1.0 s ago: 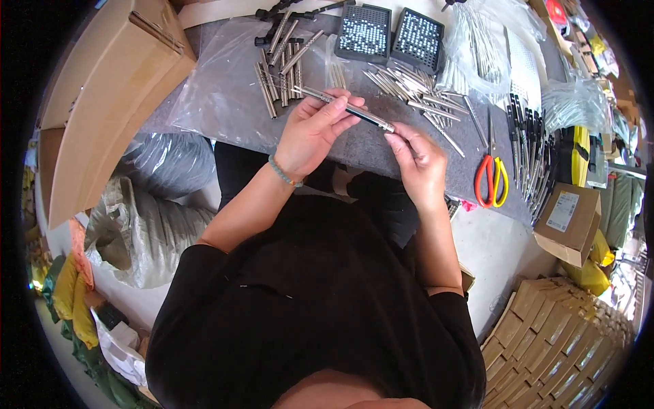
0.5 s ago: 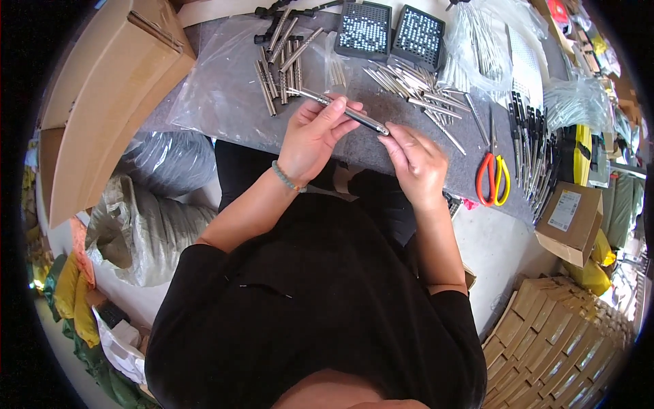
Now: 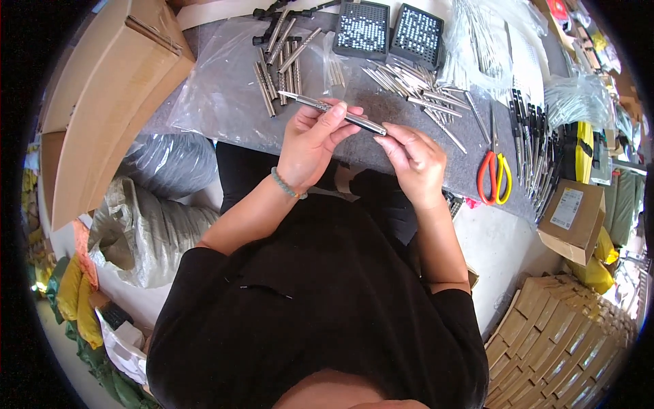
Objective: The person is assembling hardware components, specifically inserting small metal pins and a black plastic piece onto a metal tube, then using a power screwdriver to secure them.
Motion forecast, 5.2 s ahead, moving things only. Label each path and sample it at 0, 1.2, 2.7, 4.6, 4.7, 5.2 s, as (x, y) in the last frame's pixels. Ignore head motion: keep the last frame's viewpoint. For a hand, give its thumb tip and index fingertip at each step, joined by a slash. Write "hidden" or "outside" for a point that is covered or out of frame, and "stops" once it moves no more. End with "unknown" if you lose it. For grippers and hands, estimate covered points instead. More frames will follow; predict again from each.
silver metal tube assembly with black piece: (348, 117) (374, 114) (381, 113) stops
left hand: (334, 109)/(343, 104) (369, 122)/(375, 104) (376, 120)/(377, 109) stops
right hand: (376, 142)/(385, 128) (384, 127)/(391, 122) (406, 127)/(405, 119) (392, 125)/(398, 111) (392, 124)/(398, 111) (389, 119)/(392, 108)

